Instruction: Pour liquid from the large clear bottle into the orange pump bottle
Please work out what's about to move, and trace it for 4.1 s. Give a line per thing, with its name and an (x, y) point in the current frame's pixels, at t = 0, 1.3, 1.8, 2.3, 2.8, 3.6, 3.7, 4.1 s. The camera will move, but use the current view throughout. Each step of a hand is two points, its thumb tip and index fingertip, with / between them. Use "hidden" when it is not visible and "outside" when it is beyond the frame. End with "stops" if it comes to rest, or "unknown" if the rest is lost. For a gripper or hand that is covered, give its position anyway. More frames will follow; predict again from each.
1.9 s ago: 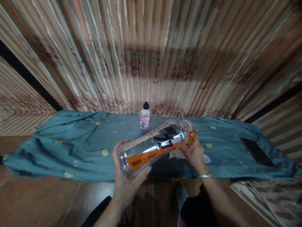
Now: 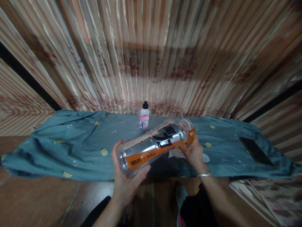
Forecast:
large clear bottle with orange and silver label: (151, 146) (151, 146) (151, 146) (151, 146) (151, 146) (151, 144) (151, 144) (152, 140)
left hand: (147, 163)/(122, 142) (148, 163)/(122, 143) (148, 163)/(122, 142) (148, 163)/(122, 142) (148, 163)/(122, 142) (147, 160)/(122, 141) (147, 159)/(123, 141) (148, 154)/(125, 136)

